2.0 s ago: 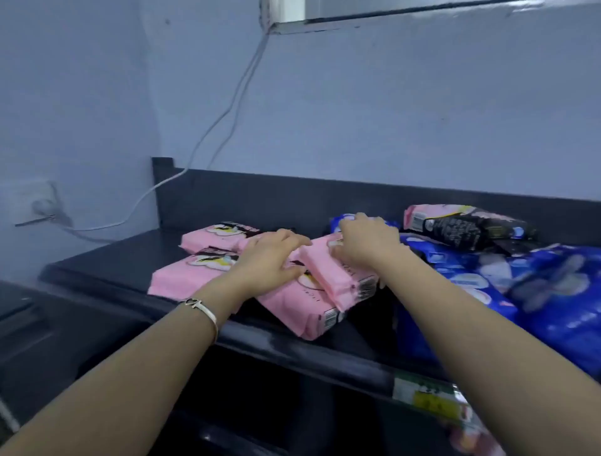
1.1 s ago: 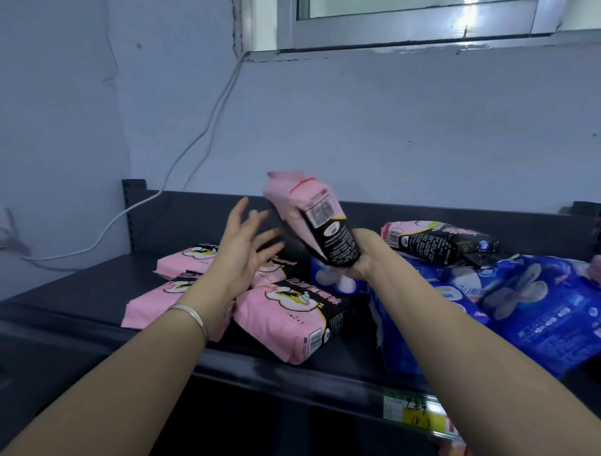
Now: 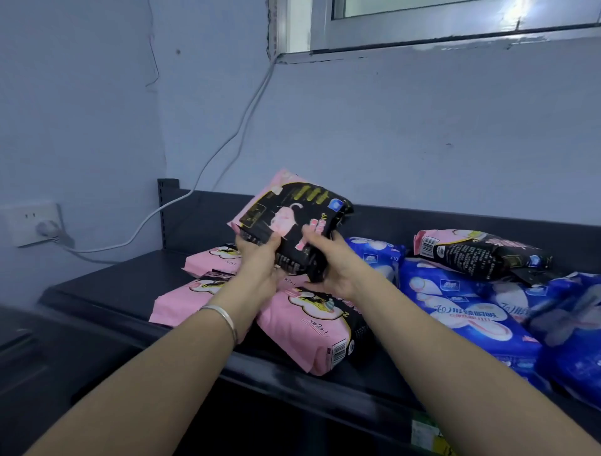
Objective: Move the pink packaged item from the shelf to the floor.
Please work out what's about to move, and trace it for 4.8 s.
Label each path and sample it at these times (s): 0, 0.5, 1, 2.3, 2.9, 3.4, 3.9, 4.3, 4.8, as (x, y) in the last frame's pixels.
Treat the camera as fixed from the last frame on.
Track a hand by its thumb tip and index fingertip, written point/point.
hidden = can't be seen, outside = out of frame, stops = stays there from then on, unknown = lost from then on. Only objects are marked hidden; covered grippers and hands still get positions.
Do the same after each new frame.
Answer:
pink and black pad pack: (291, 222) (287, 246) (287, 234) (286, 246) (295, 235) (288, 256) (284, 278) (340, 377) outside
pink and black pad pack: (191, 300) (191, 300) (191, 300) (210, 305) (202, 271) (205, 285) (196, 317) (175, 433) hidden
left hand: (280, 234)/(254, 227) (267, 226)/(238, 211) (264, 239)/(262, 212) (207, 279)/(188, 276) (203, 265)/(171, 242) (223, 270)/(193, 254) (224, 278)/(203, 260) (154, 367)/(153, 323) outside
right hand: (302, 228)/(309, 231) (306, 255)/(306, 231) (319, 206)/(309, 227) (297, 240)/(323, 240) (309, 231)/(337, 235) (304, 259)/(330, 241) (315, 265)/(331, 245) (353, 313)/(371, 284) outside

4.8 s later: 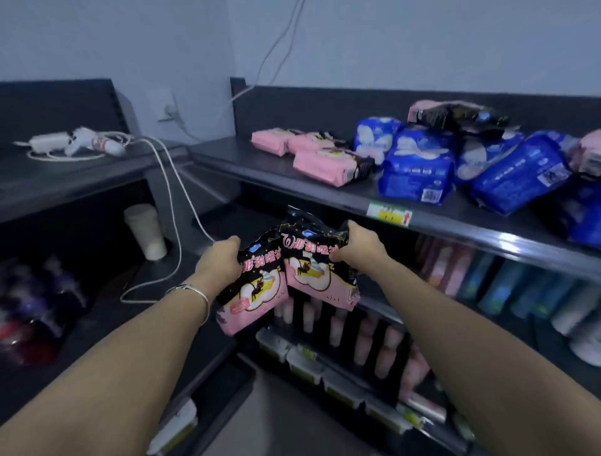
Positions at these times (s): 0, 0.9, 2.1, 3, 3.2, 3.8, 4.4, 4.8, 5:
pink and black pad pack: (317, 263) outside outside stops
pink and black pad pack: (254, 285) outside outside stops
pink and black pad pack: (332, 165) (332, 165) (332, 165) (332, 165) (332, 165) (324, 157) (293, 141) (293, 136) (288, 130)
pink and black pad pack: (315, 143) (315, 143) (315, 143) (315, 143) (315, 143) (315, 143) (322, 144) (323, 117) (334, 113)
left hand: (235, 261)/(234, 254) outside/(266, 453) (279, 344)/(276, 347) (306, 140)/(308, 137) (309, 139)/(310, 136) (322, 142)/(310, 152) (276, 138)/(271, 149) (286, 132)/(280, 142) (279, 121)/(268, 124)
right hand: (327, 257)/(341, 235) outside/(320, 453) (311, 344)/(315, 347) (334, 134)/(331, 130) (333, 132)/(332, 131) (334, 136)/(336, 137) (324, 136)/(345, 137) (316, 126)/(324, 128) (325, 114)/(340, 121)

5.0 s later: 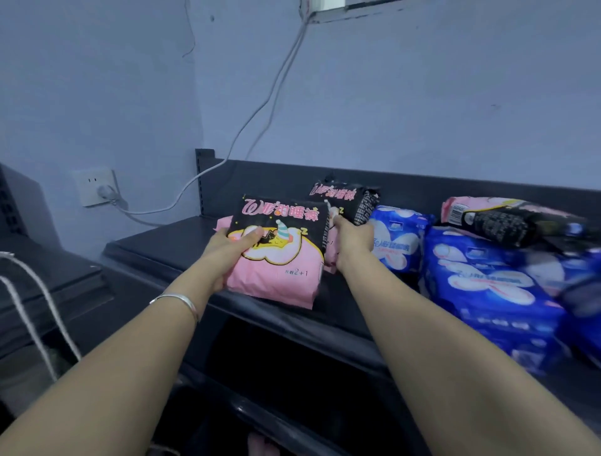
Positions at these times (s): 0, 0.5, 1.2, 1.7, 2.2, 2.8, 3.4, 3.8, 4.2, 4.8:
pink and black pad pack: (278, 250) (210, 385) hidden outside outside outside outside hidden hidden hidden
pink and black pad pack: (342, 214) (374, 321) outside outside outside outside outside hidden hidden hidden
left hand: (261, 228)/(243, 228) (199, 321)/(151, 303) outside outside outside outside outside unknown
right hand: (327, 212)/(346, 219) (387, 288)/(411, 288) outside outside outside outside outside unknown

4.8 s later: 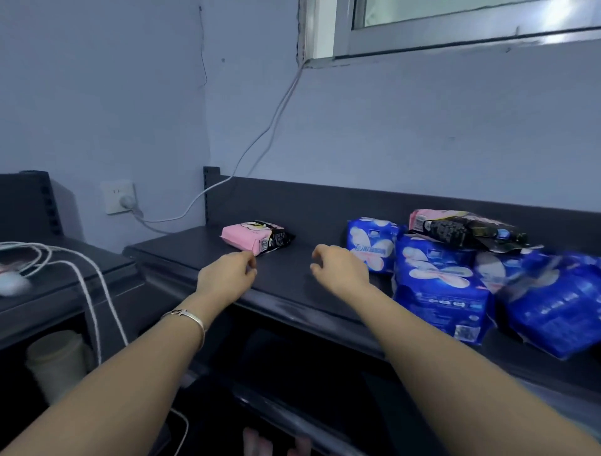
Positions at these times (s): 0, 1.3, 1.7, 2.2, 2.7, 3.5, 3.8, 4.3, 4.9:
pink and black pad pack: (255, 236) (271, 233) (287, 251) (335, 245) (392, 232) (387, 251) (339, 362) outside outside
pink and black pad pack: (468, 230) (468, 230) (468, 230) (468, 230) (451, 229) (476, 223) (453, 301) outside outside
left hand: (252, 264)/(253, 264) (268, 240)/(255, 239) (286, 243)/(284, 249) (320, 237)/(318, 248) (375, 221)/(354, 229) (363, 241)/(336, 247) (307, 331)/(276, 323) outside outside
right hand: (315, 260)/(314, 253) (287, 230)/(293, 237) (298, 246)/(316, 244) (354, 227)/(356, 230) (488, 209)/(535, 236) (487, 239)/(505, 244) (485, 328)/(514, 323) outside outside

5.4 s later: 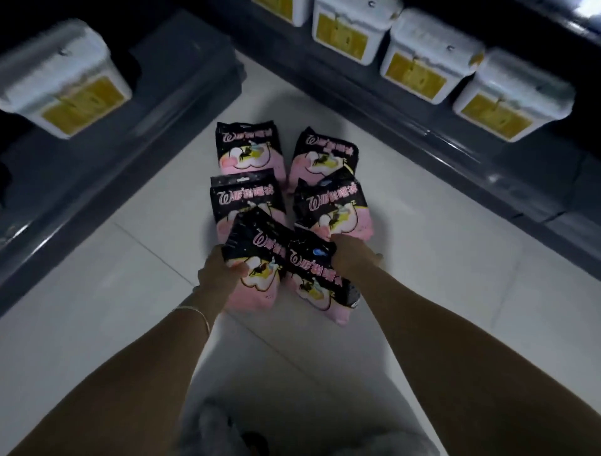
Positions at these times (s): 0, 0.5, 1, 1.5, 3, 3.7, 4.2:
pink and black pad pack: (255, 260) (258, 258) (261, 247) stops
pink and black pad pack: (319, 275) (333, 264) (345, 251) stops
left hand: (252, 268)/(234, 252) (256, 262)/(245, 240) unknown
right hand: (340, 253)/(329, 242) (350, 256)/(348, 234) unknown

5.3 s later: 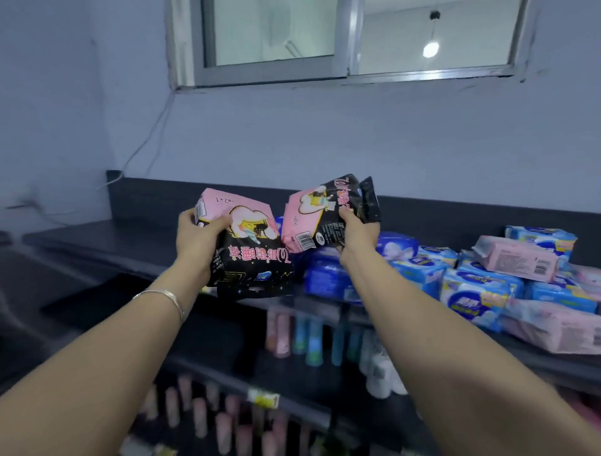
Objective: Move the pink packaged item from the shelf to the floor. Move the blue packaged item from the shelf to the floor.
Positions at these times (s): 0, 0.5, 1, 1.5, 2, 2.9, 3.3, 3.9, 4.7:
pink and black pad pack: (242, 244) (9, 426) outside outside outside hidden hidden hidden hidden
pink and black pad pack: (329, 214) (130, 373) outside outside outside outside hidden hidden hidden
left hand: (231, 218)/(208, 210) outside outside outside outside outside (76, 385)/(81, 392) (179, 263)/(185, 262) (245, 241)/(247, 224)
right hand: (333, 209)/(350, 207) (134, 349)/(159, 340) outside/(116, 440) outside outside outside (130, 384)/(133, 388) (217, 255)/(224, 251) (274, 236)/(294, 220)

